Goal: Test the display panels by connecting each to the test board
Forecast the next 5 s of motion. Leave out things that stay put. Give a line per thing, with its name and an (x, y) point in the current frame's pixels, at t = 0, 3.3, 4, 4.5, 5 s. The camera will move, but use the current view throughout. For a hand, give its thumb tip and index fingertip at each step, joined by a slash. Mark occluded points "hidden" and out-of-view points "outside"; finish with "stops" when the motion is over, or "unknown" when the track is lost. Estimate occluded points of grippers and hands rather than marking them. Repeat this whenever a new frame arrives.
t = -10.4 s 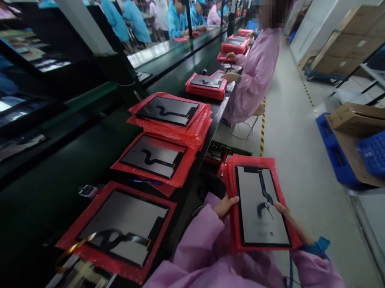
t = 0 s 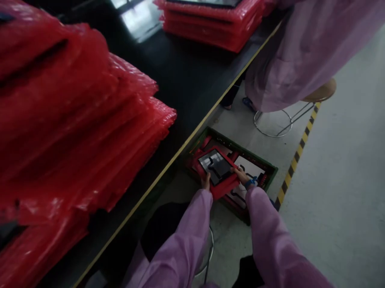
stack of display panels in red bubble sleeves: (215, 169) (217, 150) (215, 151) (215, 150) (222, 160)
right hand: (232, 164)/(231, 165) (223, 143)/(224, 141) unknown

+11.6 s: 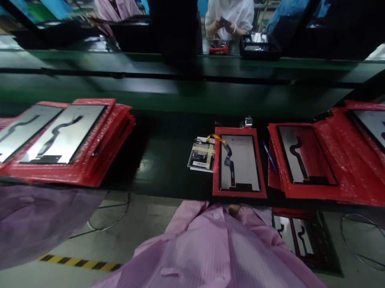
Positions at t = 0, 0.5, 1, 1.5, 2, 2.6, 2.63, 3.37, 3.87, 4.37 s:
display panel with flex cable: (239, 163) (239, 163) (239, 163) (239, 163) (239, 163) (239, 163) (239, 163) (239, 163) (240, 160) (211, 157)

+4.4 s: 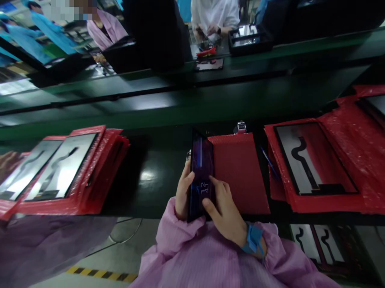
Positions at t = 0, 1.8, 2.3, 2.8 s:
display panel with flex cable: (201, 174) (226, 155) stops
left hand: (188, 171)/(195, 155) (194, 162)/(209, 156) (191, 163)/(204, 152) (191, 164)/(208, 155)
right hand: (206, 200)/(208, 177) (231, 191)/(250, 153) (205, 173)/(205, 139) (221, 181)/(215, 168)

